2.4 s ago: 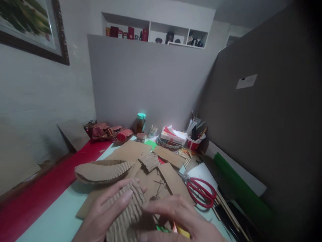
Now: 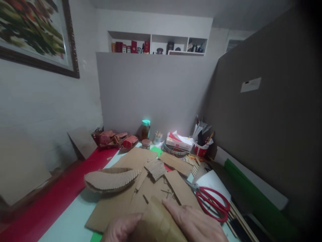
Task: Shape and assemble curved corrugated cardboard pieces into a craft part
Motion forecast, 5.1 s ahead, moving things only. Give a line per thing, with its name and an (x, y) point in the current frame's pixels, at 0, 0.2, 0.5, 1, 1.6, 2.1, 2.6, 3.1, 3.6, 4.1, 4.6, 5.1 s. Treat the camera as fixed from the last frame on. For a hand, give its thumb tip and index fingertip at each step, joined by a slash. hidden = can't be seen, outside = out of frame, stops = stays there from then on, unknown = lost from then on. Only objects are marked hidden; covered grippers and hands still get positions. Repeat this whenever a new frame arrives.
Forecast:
arched cardboard piece: hidden hidden (140, 214) (112, 211) (109, 176) (111, 182) (129, 226) (152, 217) (153, 213) (162, 202) (153, 207) (149, 215)
corrugated cardboard boat hull: (112, 180) (112, 180) (112, 180) (112, 180) (108, 187) (106, 194) (117, 217) (137, 227) (139, 222) (149, 205) (146, 235) (142, 232)

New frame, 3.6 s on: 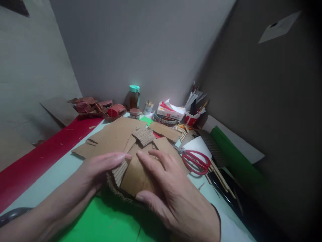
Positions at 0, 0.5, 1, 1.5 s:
arched cardboard piece: (137, 175) (148, 165) (137, 170) (131, 178)
corrugated cardboard boat hull: (123, 183) (134, 167) (131, 192) (125, 192)
left hand: (125, 156)/(135, 152) (137, 154)/(143, 149) (123, 154)/(127, 148) unknown
right hand: (138, 195)/(138, 154) (143, 180)/(151, 142) (150, 193)/(146, 152) (143, 216)/(142, 159)

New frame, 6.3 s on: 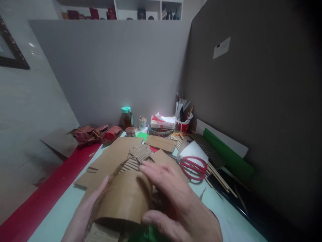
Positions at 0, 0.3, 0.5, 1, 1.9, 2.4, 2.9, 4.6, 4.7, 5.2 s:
arched cardboard piece: (126, 197) (125, 213) (129, 215) (135, 213) (133, 213) (134, 215) (131, 209) (126, 191) (119, 183) (114, 144)
corrugated cardboard boat hull: (116, 212) (121, 216) (122, 220) (128, 210) (120, 238) outside (117, 235) (120, 197) (115, 193) (111, 153)
right hand: (143, 218)/(142, 169) (139, 218)/(136, 184) (142, 213)/(137, 186) (142, 212)/(140, 186) (145, 213)/(139, 182) (144, 206)/(143, 187) (146, 208)/(142, 189) (137, 190)/(131, 173) (132, 175)/(123, 165) (116, 134)/(116, 135)

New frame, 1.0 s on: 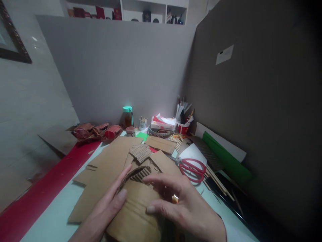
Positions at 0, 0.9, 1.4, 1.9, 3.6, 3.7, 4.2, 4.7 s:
arched cardboard piece: (135, 212) (134, 211) (135, 212) (132, 207) (127, 189) (120, 181) (115, 143) (101, 139)
corrugated cardboard boat hull: (128, 208) (121, 234) (123, 240) (117, 232) (121, 195) (116, 191) (111, 152) (97, 150)
right hand: (143, 211)/(141, 185) (146, 211)/(140, 181) (145, 205)/(145, 186) (146, 207)/(143, 188) (138, 189)/(132, 172) (134, 174)/(125, 164) (117, 133)/(117, 134) (107, 130)/(106, 133)

